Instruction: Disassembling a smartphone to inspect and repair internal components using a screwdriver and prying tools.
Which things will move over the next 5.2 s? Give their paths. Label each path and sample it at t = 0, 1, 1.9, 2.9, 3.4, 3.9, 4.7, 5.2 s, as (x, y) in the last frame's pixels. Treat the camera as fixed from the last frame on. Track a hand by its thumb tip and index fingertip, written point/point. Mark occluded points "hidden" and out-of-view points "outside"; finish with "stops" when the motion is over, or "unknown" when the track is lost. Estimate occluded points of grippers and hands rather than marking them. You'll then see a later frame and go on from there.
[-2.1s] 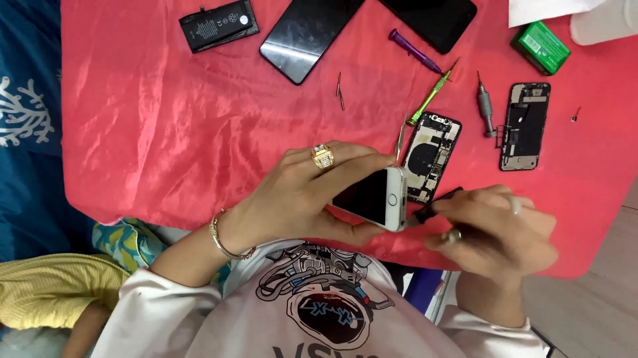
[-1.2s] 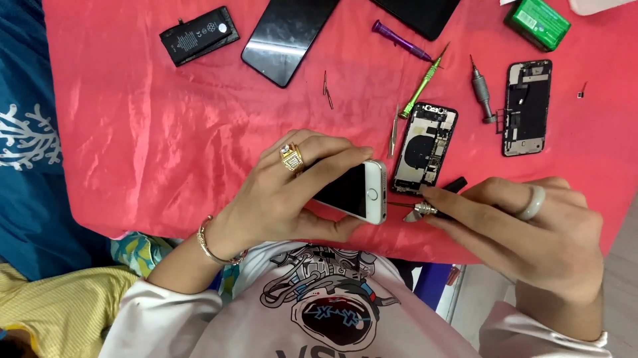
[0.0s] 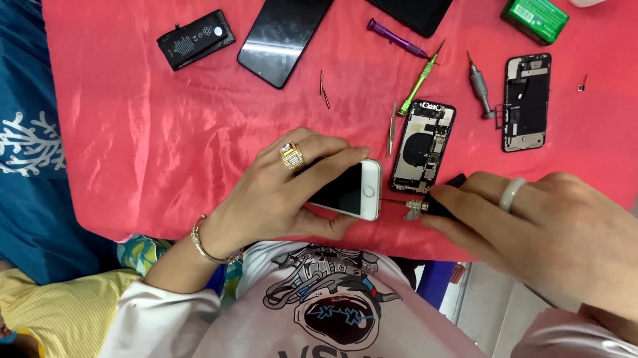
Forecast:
white smartphone: (341, 188) (345, 186) (356, 186) (361, 192) (370, 190) (384, 156) (371, 114) (297, 112)
black precision screwdriver: (434, 207) (434, 205) (431, 206) (427, 213) (442, 203) (428, 150) (429, 120) (411, 142)
left hand: (350, 212)/(364, 152) (359, 210)/(369, 154) (366, 210)/(380, 155) (375, 215)/(388, 163) (371, 198)/(391, 161) (401, 140)/(398, 114) (315, 106)/(327, 106) (256, 115)/(264, 115)
right hand: (441, 219)/(439, 186) (446, 225)/(438, 194) (447, 227)/(445, 204) (448, 221)/(435, 199) (435, 213)/(427, 203) (414, 158)/(418, 145) (410, 128)/(417, 136) (396, 136)/(398, 139)

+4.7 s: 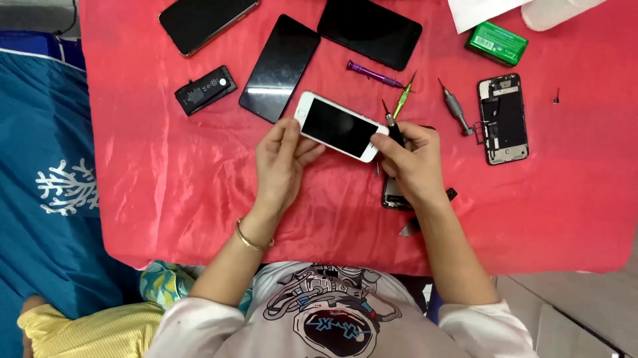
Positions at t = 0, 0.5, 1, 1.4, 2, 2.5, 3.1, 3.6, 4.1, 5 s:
white smartphone: (340, 127) (283, 136) (260, 142) (271, 140) (347, 132) (350, 150) (354, 175) (359, 174) (260, 158) (252, 152)
black precision screwdriver: (395, 130) (385, 153) (349, 154) (353, 159) stops
detached phone screen assembly: (503, 119) (503, 119) (503, 119) (503, 119) (503, 119) (503, 119) (503, 119) (503, 119) (490, 106) (514, 128)
left hand: (294, 124)/(305, 124) (251, 137)/(259, 138) (235, 145)/(241, 144) (275, 163)/(261, 136) (344, 158)/(330, 98) (347, 169)/(334, 117) (351, 177)/(354, 144) (349, 159)/(355, 146) (256, 121)/(255, 115) (365, 187)/(370, 171)
right hand: (374, 135)/(382, 142) (368, 145)/(371, 149) (351, 153)/(357, 145) (341, 160)/(345, 140) (375, 128)/(367, 101) (370, 132)/(379, 102) (375, 160)/(373, 144) (376, 163)/(375, 153) (495, 106)/(512, 91) (508, 149)/(514, 127)

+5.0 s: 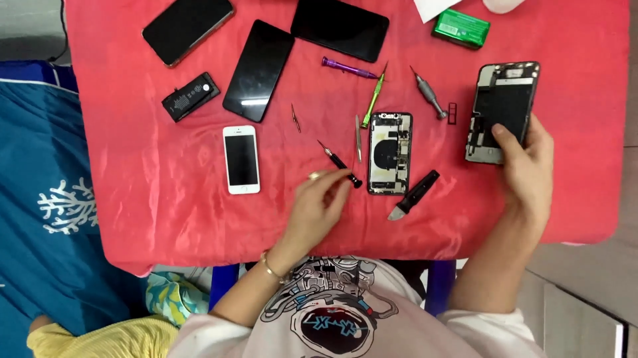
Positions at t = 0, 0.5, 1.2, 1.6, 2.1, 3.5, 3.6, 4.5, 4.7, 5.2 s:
detached phone screen assembly: (501, 112) (397, 151) (384, 141) (394, 141) (374, 173) (329, 135) (330, 132) (329, 121) stops
open phone chassis with exposed internals: (390, 153) (379, 152) hidden hidden (368, 179) (334, 149) (335, 149) (334, 139) (334, 137) (336, 133)
left hand: (346, 187)/(350, 171) (360, 184)/(358, 154) (351, 171)/(360, 150) (359, 173)/(365, 151) (365, 159)/(366, 125) (288, 86)/(338, 86) (290, 85)/(338, 86) (289, 77)/(338, 71) (290, 75)/(339, 71) (294, 69)/(333, 63)
right hand: (493, 135)/(498, 112) (381, 170)/(405, 138) (364, 160)/(405, 134) (375, 171)/(412, 127) (369, 210)/(389, 140) (346, 175)/(338, 164) (348, 172)/(339, 158) (346, 171)/(332, 153) (347, 165)/(328, 149) (344, 170)/(329, 153)

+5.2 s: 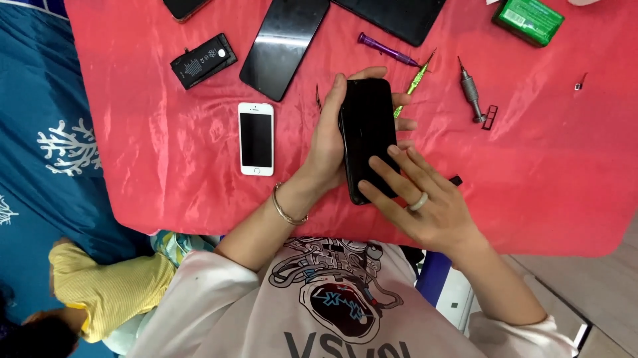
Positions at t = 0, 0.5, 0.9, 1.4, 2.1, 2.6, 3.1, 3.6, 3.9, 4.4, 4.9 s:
detached phone screen assembly: (370, 140) (368, 139) (381, 130) (410, 127) (417, 125) (437, 127) (432, 142) (457, 117) (449, 122) (438, 137) (442, 142)
open phone chassis with exposed internals: (367, 142) (365, 142) (359, 140) (363, 141) (369, 138) (390, 132) (390, 137) (398, 119) (394, 123) (400, 135) (399, 132)
left hand: (336, 75)/(381, 70) (335, 105)/(376, 74) (325, 98)/(371, 73) (323, 93)/(371, 70) (330, 87)/(378, 65) (371, 85)/(394, 80) (405, 141)/(408, 122) (409, 117)/(399, 88) (398, 126)/(383, 79) (395, 137)/(383, 91) (402, 137)/(397, 102)
right hand: (375, 199)/(362, 181) (360, 199)/(384, 150) (391, 185)/(401, 150) (427, 165)/(435, 141) (435, 161)/(444, 139) (445, 169)/(461, 149) (429, 171)/(442, 158) (468, 157)/(472, 141) (460, 155)/(463, 138) (438, 172)/(453, 153) (436, 166)/(448, 152)

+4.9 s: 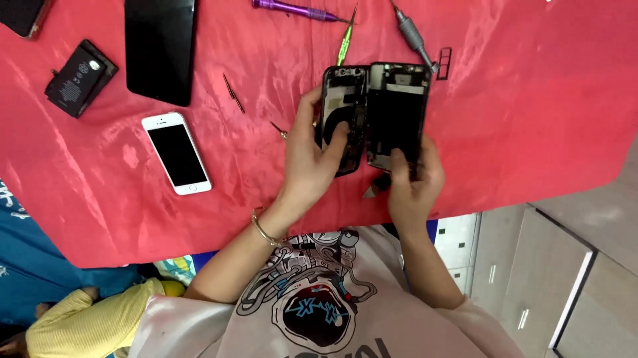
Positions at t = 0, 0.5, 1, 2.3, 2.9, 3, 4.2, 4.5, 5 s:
detached phone screen assembly: (398, 117) (436, 124) outside (293, 163) (242, 219) (328, 169) hidden hidden hidden
open phone chassis with exposed internals: (343, 119) (357, 124) (226, 16) (96, 143) (85, 162) (74, 170) hidden hidden hidden
left hand: (347, 124)/(331, 83) (352, 131)/(345, 88) (147, 39)/outside (156, 169)/(133, 146) unknown
right hand: (397, 149)/(408, 129) (414, 156)/(431, 147) (453, 102)/(463, 39) (316, 224)/(313, 201) unknown

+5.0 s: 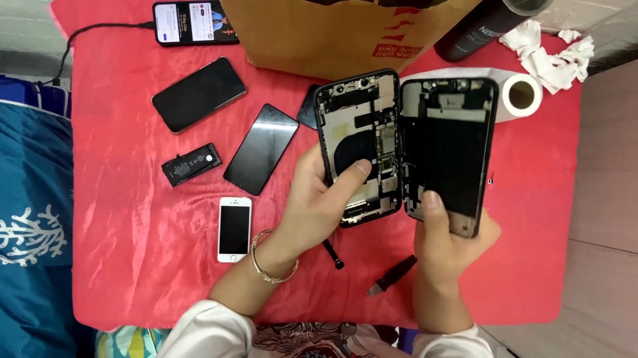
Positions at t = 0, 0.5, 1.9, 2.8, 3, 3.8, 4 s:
detached phone screen assembly: (448, 154) (436, 140) (418, 169) (414, 171) (413, 173) (402, 170) (416, 169)
left hand: (363, 167)/(374, 156) (360, 165)/(369, 153) (376, 160)/(375, 161) (382, 174)/(371, 149) (383, 175)/(374, 152) (369, 157)/(365, 161) (369, 157)/(368, 158)
right hand: (433, 190)/(433, 214) (424, 186)/(436, 183) (407, 197)/(420, 187) (410, 202)/(421, 179) (409, 200)/(423, 172) (396, 194)/(415, 167) (401, 198)/(424, 180)

